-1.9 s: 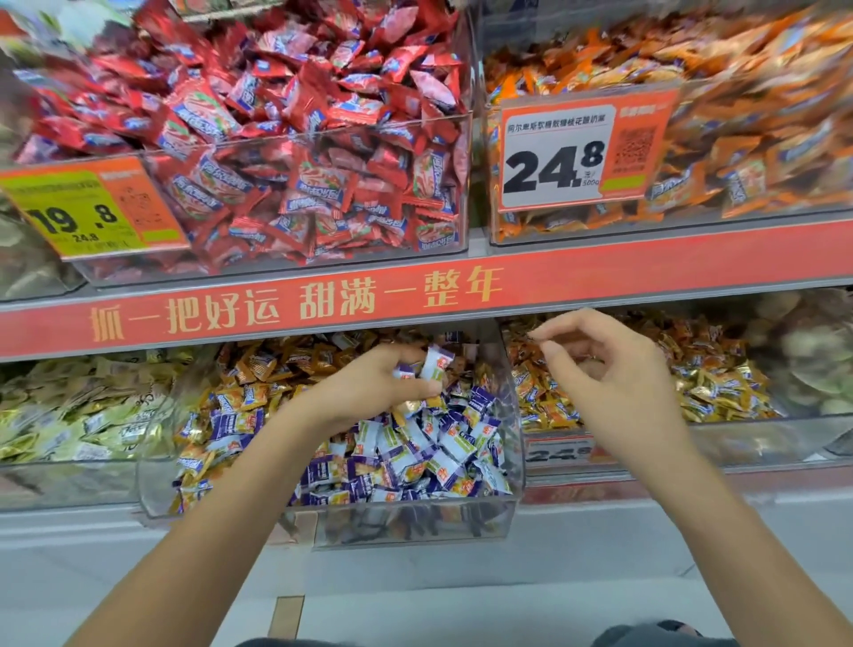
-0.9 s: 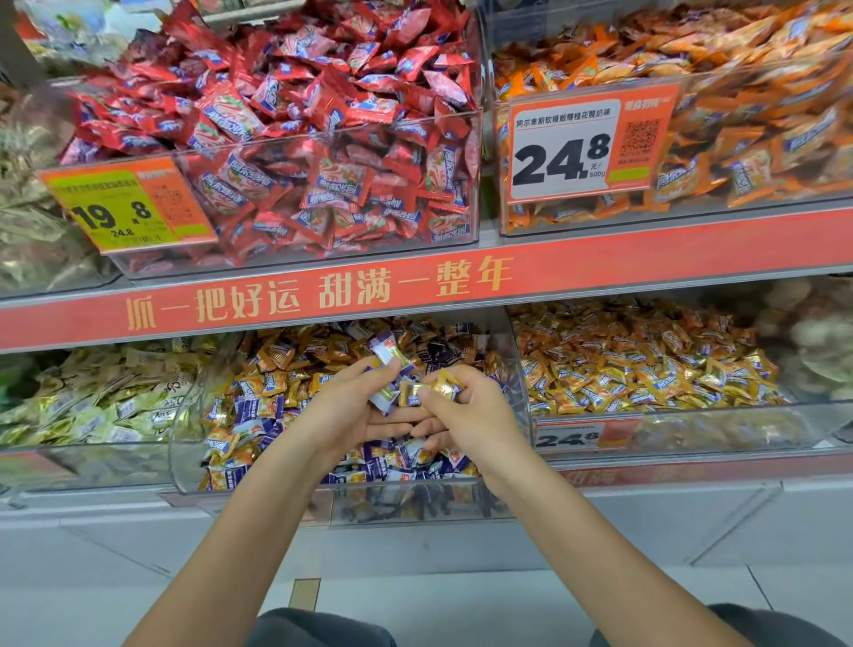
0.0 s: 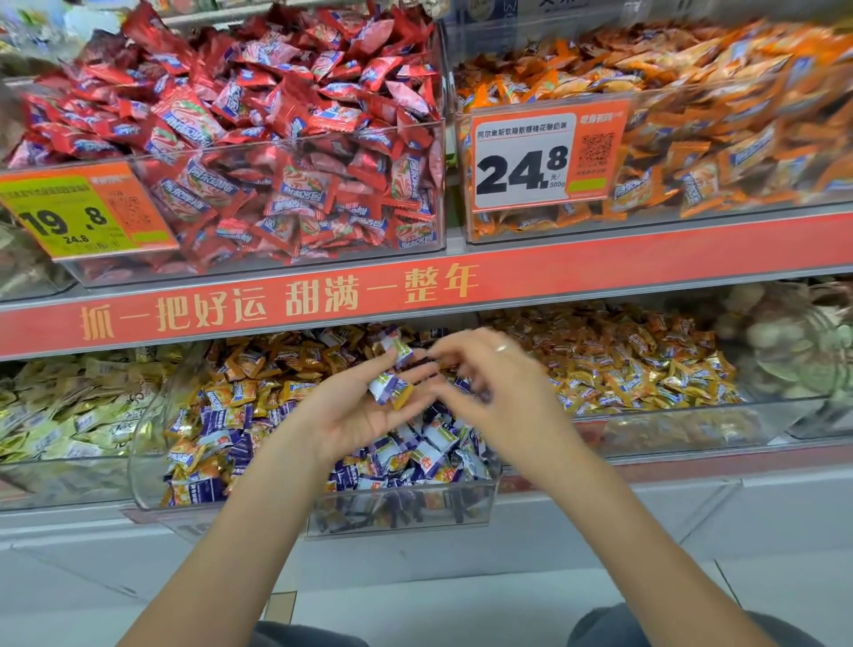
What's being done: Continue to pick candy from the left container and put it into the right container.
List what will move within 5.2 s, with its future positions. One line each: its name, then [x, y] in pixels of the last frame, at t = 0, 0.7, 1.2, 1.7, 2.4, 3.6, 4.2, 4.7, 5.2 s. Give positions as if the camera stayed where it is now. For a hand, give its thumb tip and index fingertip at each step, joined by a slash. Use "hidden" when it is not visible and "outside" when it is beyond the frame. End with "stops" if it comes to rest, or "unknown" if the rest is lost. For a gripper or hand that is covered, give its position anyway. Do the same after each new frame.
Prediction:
small bunch of wrapped candies: hidden hidden hidden hidden [359, 378] [396, 390] [407, 369] [507, 333] hidden
left hand: [405, 352]/[429, 362] [427, 351]/[436, 329] [451, 402]/[472, 349] [464, 367]/[461, 355] [391, 388]/[395, 358] [401, 403]/[398, 369] [415, 388]/[391, 358] [423, 382]/[427, 382] [451, 397]/[464, 358]
right hand: [432, 385]/[428, 354] [556, 358]/[542, 350] [524, 361]/[515, 345] [500, 355]/[499, 337] [382, 393]/[365, 364] [406, 362]/[396, 370] [418, 356]/[397, 349] [519, 320]/[505, 324] [537, 341]/[530, 333]

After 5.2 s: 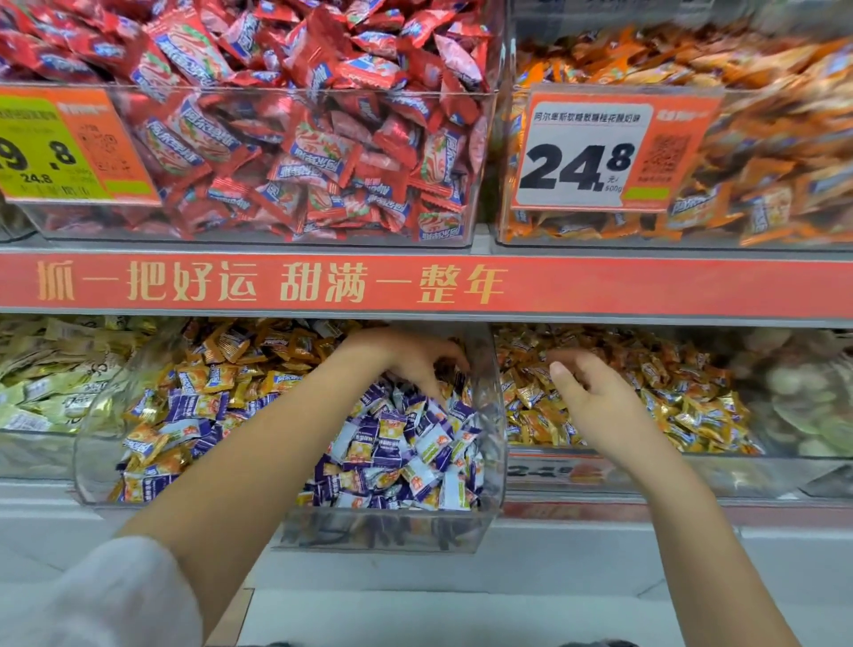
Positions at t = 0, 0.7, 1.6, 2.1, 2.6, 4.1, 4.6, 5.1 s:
gold wrapped candy: hidden hidden [324, 371] [351, 387] [535, 360] hidden hidden hidden
small bunch of gold candies: hidden hidden hidden hidden hidden [393, 381] [417, 393] [413, 397]
left hand: [449, 408]/[466, 367] [420, 368]/[403, 334] [315, 313]/[320, 363] [346, 312]/[369, 346] [386, 378]/[370, 405] [398, 342]/[429, 349] [407, 334]/[430, 321] [403, 336]/[428, 321]
right hand: [552, 360]/[544, 349] [536, 351]/[528, 330] [370, 390]/[358, 369] [363, 375]/[364, 375] [557, 355]/[554, 365] [458, 385]/[445, 361] [451, 367]/[436, 366] [425, 362]/[420, 353]

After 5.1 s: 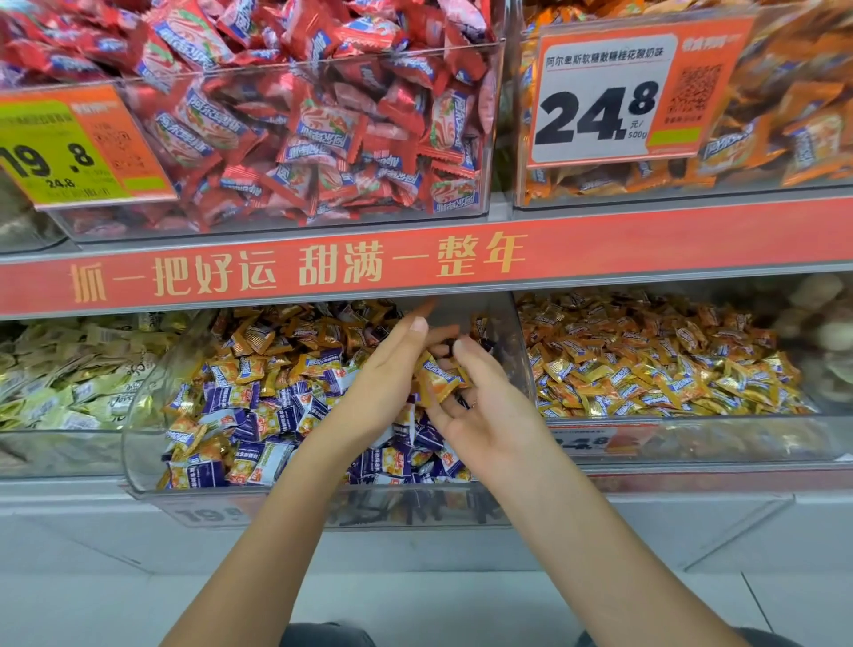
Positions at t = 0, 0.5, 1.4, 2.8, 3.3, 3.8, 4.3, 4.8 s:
small bunch of gold candies: [439, 376] [437, 373] [463, 363] hidden hidden hidden hidden hidden
left hand: [424, 315]/[448, 299] [424, 400]/[430, 343] [435, 342]/[410, 328] [450, 352]/[448, 306] [411, 365]/[402, 329] [431, 374]/[458, 338] [484, 342]/[488, 302] [487, 369]/[496, 340]
right hand: [448, 340]/[442, 332] [434, 366]/[435, 344] [435, 357]/[425, 318] [564, 332]/[561, 304] [537, 331]/[523, 308] [422, 402]/[410, 374] [586, 352]/[572, 308] [548, 359]/[548, 307]

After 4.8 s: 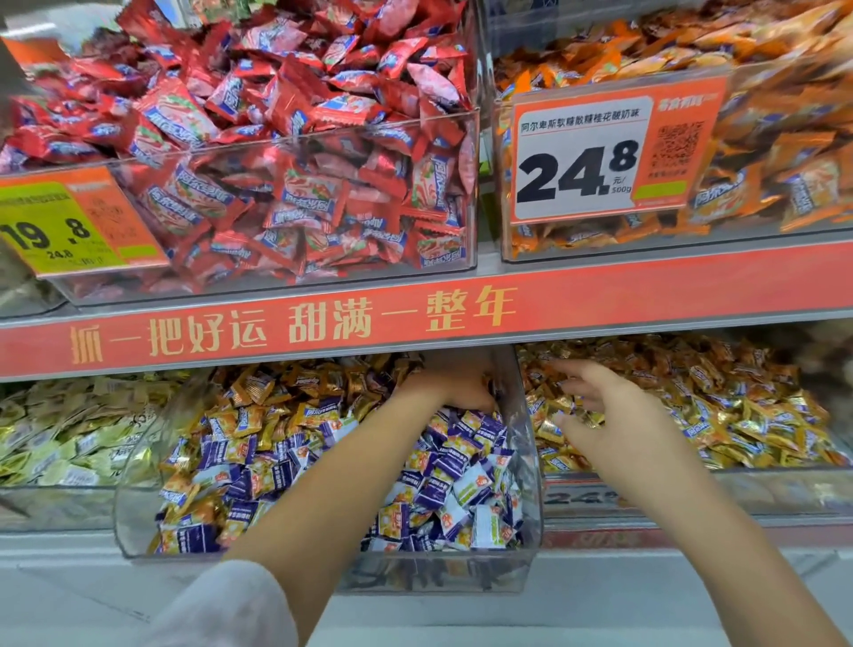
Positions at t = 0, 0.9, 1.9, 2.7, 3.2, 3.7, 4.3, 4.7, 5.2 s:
gold wrapped candies: hidden [406, 417] [385, 410] [351, 456] [507, 393] [615, 371] hidden hidden hidden
left hand: [491, 412]/[500, 379] [426, 442]/[441, 395] [388, 411]/[397, 382] [366, 470]/[344, 462] [525, 389]/[516, 344] [632, 367]/[616, 344] [457, 486]/[488, 473] [277, 443]/[304, 439] [214, 450]/[234, 437]
right hand: [550, 408]/[548, 351] [436, 406]/[429, 367] [408, 399]/[407, 389] [425, 398]/[403, 391] [512, 365]/[493, 335] [626, 355]/[599, 339] [595, 383]/[564, 388] [354, 409]/[355, 350] [258, 429]/[271, 366]

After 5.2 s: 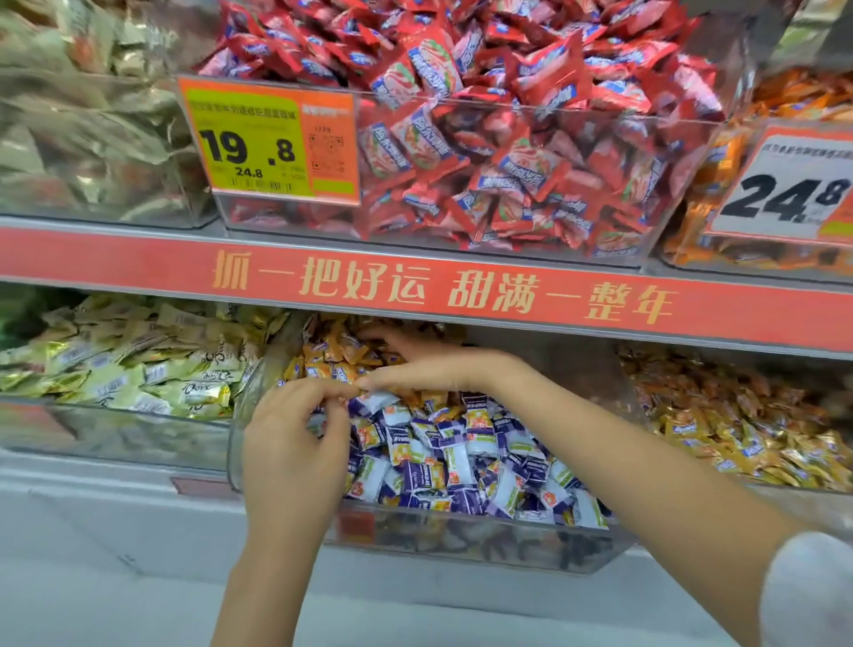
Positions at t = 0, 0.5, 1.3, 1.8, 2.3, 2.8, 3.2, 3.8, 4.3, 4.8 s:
handful of orange-gold candies: hidden hidden [505, 377] [738, 405] hidden hidden hidden hidden hidden hidden
gold wrapped candy: hidden hidden hidden hidden hidden hidden [436, 374] [468, 390] [486, 379] hidden
gold wrapped candy: hidden hidden hidden hidden hidden hidden [481, 374] [503, 379] [506, 393] [548, 370]
left hand: [331, 399]/[357, 389] [321, 394]/[326, 365] [381, 404]/[392, 392] [429, 396]/[419, 366] [434, 367]/[435, 366] [461, 364]/[459, 367] [426, 355]/[419, 371] [467, 354]/[489, 324] [497, 389]/[483, 364] [544, 367]/[520, 361]
right hand: [356, 387]/[358, 327] [346, 370]/[339, 344] [481, 359]/[478, 367] [706, 393]/[712, 394] [750, 364]/[703, 372] [538, 416]/[522, 387] [471, 383]/[473, 356] [531, 347]/[491, 326] [494, 352]/[470, 353] [511, 361]/[502, 350]

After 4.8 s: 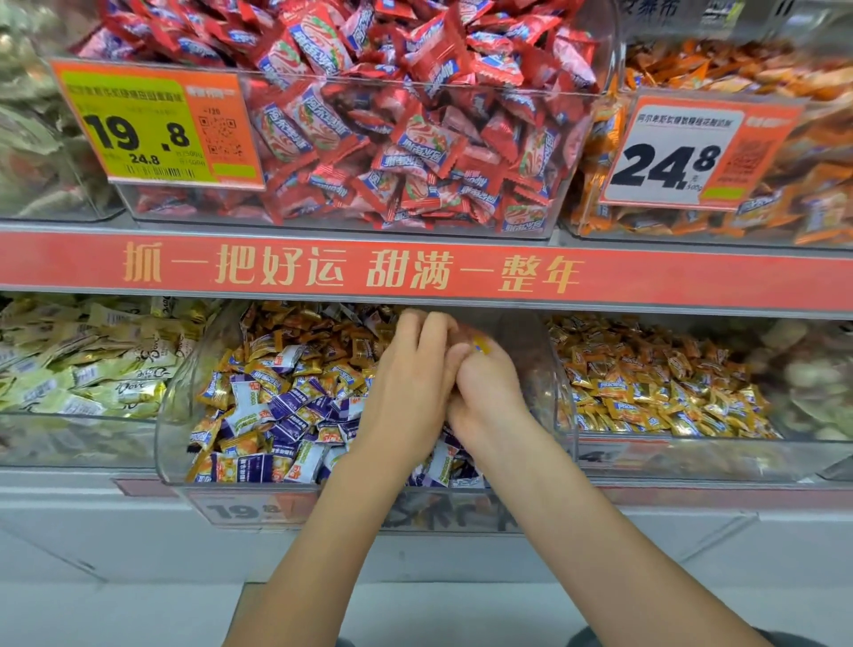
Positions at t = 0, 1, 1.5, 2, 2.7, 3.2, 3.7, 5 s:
orange-gold wrapped candy: hidden hidden hidden [438, 359] [406, 358] [506, 368] hidden hidden
left hand: [466, 340]/[450, 336] [460, 369]/[477, 348] [497, 372]/[506, 335] [459, 389]/[462, 371] [400, 361]/[398, 363] [432, 349]/[441, 344] [471, 376]/[476, 362] [506, 434]/[512, 421]
right hand: [445, 338]/[435, 328] [618, 347]/[607, 340] [599, 347]/[593, 332] [471, 358]/[467, 303] [450, 357]/[437, 321] [520, 362]/[513, 360] [637, 353]/[631, 335] [594, 354]/[580, 338]

